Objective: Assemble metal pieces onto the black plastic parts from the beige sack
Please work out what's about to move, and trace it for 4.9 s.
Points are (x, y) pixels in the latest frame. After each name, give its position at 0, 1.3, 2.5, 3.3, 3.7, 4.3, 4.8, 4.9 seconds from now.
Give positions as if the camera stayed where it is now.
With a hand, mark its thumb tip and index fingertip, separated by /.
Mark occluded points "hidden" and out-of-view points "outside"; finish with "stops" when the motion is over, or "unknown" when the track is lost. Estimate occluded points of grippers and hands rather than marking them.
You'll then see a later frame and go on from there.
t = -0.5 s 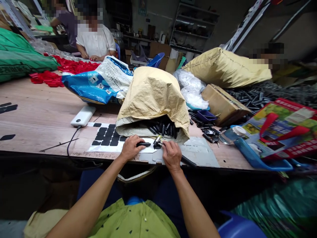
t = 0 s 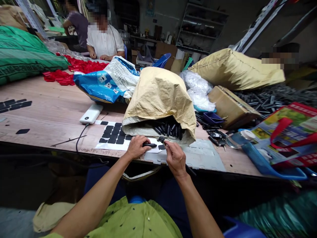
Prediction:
black plastic tube part: (150, 145) (147, 147) (148, 167) hidden hidden hidden hidden hidden
black plastic tube part: hidden hidden hidden hidden (150, 129) (149, 143) stops
left hand: (150, 147)/(149, 143) (145, 148)/(148, 145) (146, 167)/(147, 166) (149, 136)/(149, 133) (149, 131)/(149, 129) (150, 145)/(151, 141) stops

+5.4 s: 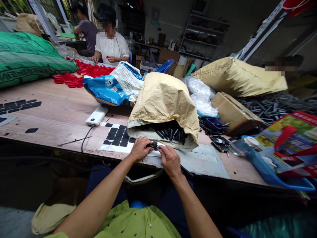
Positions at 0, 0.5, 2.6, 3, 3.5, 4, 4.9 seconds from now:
small hammer with black handle: (173, 161) (182, 157) (181, 157) (182, 158) (181, 158) (182, 157) (177, 160)
black plastic tube part: hidden hidden hidden hidden (143, 128) (150, 146) (151, 146)
left hand: (153, 149)/(153, 146) (151, 150)/(153, 147) (133, 172)/(131, 175) (144, 129)/(141, 134) (147, 131)/(144, 133) (151, 148)/(152, 145) (152, 148)/(152, 145)
right hand: (162, 149)/(159, 145) (169, 147)/(167, 146) (169, 149)/(168, 147) (169, 149)/(168, 147) (168, 149)/(168, 147) (170, 149)/(168, 146) (166, 149)/(162, 144)

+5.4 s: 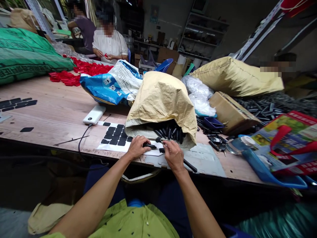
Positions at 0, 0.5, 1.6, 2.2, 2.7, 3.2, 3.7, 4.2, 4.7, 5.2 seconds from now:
small hammer with black handle: (177, 155) (179, 156) (178, 155) (179, 155) (179, 155) (179, 155) (179, 155) (179, 155) (178, 161) (171, 160)
left hand: (150, 148)/(150, 145) (149, 149)/(150, 145) (149, 148)/(150, 146) (131, 173)/(129, 178) (143, 166)/(142, 170) (143, 127)/(145, 126) (152, 143)/(151, 141) (150, 149)/(150, 146) stops
right hand: (166, 145)/(163, 142) (167, 147)/(165, 145) (167, 147)/(165, 145) (167, 148)/(166, 145) (167, 148)/(166, 146) (167, 148)/(166, 146) (167, 148)/(165, 146) (167, 147)/(165, 145) (168, 149)/(164, 145) (160, 149)/(157, 145)

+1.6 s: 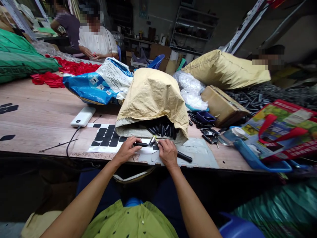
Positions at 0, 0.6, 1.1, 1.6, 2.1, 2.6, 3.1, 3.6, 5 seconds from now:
small hammer with black handle: (172, 151) (173, 151) (173, 151) (173, 151) (172, 150) (173, 150) (171, 156) (164, 156) (173, 153)
left hand: (141, 146)/(142, 144) (126, 173)/(124, 177) (137, 165)/(136, 168) (136, 126)/(138, 124) (145, 141)/(144, 139) (144, 146)/(144, 144) (146, 146)/(146, 142) (146, 146)/(145, 143) (143, 143)/(143, 142)
right hand: (160, 144)/(159, 142) (160, 144)/(159, 142) (160, 144)/(159, 142) (160, 145)/(159, 143) (160, 144)/(159, 142) (161, 144)/(158, 142) (160, 146)/(157, 141) (153, 146)/(150, 142) (160, 145)/(159, 143)

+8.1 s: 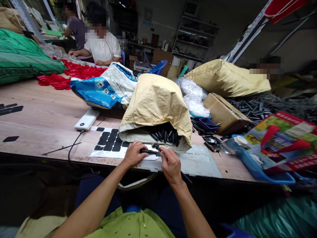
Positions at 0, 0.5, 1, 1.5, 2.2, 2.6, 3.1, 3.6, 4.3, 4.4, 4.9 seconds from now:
small hammer with black handle: (173, 163) (166, 164) (178, 161) (178, 161) (178, 161) (179, 161) (179, 161) (179, 161) (178, 160) (179, 161) (177, 163)
black plastic tube part: hidden hidden hidden hidden hidden hidden hidden hidden (148, 146) (147, 152) (147, 153)
left hand: (147, 154)/(147, 151) (148, 154)/(147, 151) (144, 154)/(145, 151) (143, 155)/(145, 151) (145, 156)/(145, 154) (129, 176)/(126, 181) (131, 180)/(129, 183) (150, 146)/(152, 143) (151, 149)/(150, 146) (149, 154)/(148, 151) (149, 155)/(149, 152)
right hand: (162, 153)/(158, 148) (155, 153)/(151, 149) (167, 150)/(164, 148) (166, 151)/(164, 149) (166, 152)/(164, 149) (166, 152)/(164, 149) (166, 152)/(165, 149) (166, 152)/(165, 149) (166, 152)/(165, 149) (166, 152)/(165, 149) (166, 152)/(163, 147)

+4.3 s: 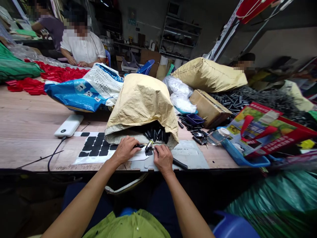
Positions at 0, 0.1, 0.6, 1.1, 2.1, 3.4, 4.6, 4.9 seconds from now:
small hammer with black handle: (168, 157) (169, 157) (166, 159) (162, 165) (167, 160) stops
black plastic tube part: (138, 146) (137, 151) (137, 153) (137, 153) (135, 152) (135, 152) hidden hidden
left hand: (140, 148)/(140, 146) (139, 153)/(138, 151) (139, 155)/(139, 151) (139, 154)/(140, 151) (135, 154)/(136, 151) (136, 155)/(137, 151) (119, 182)/(117, 186) (137, 156)/(138, 153)
right hand: (156, 150)/(155, 147) (156, 150)/(155, 147) (156, 149)/(152, 146) (151, 155)/(146, 150) (156, 152)/(153, 149) stops

